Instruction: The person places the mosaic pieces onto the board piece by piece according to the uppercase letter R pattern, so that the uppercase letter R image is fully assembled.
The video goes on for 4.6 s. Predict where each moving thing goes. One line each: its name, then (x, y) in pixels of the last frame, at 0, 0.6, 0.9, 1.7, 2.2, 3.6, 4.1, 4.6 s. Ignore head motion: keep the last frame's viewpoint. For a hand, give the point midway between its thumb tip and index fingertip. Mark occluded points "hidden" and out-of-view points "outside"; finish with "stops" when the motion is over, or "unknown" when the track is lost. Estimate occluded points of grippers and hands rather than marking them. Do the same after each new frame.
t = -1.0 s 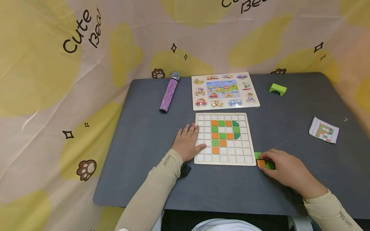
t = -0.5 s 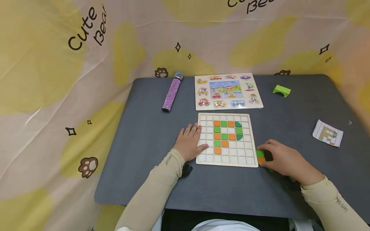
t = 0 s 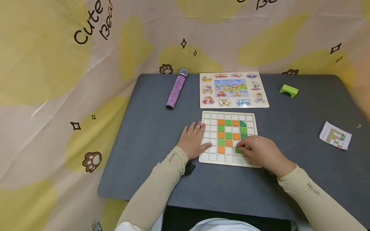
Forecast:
green square mosaic tile: (276, 168) (276, 168) (276, 168) (276, 167) (266, 164) (222, 158) stops
orange square mosaic tile: (266, 157) (266, 152) (266, 149) (266, 149) (266, 149) hidden (249, 159) hidden
right hand: (238, 152) (245, 157) (270, 168) (274, 169) (262, 168) (222, 163) (240, 162) (240, 165)

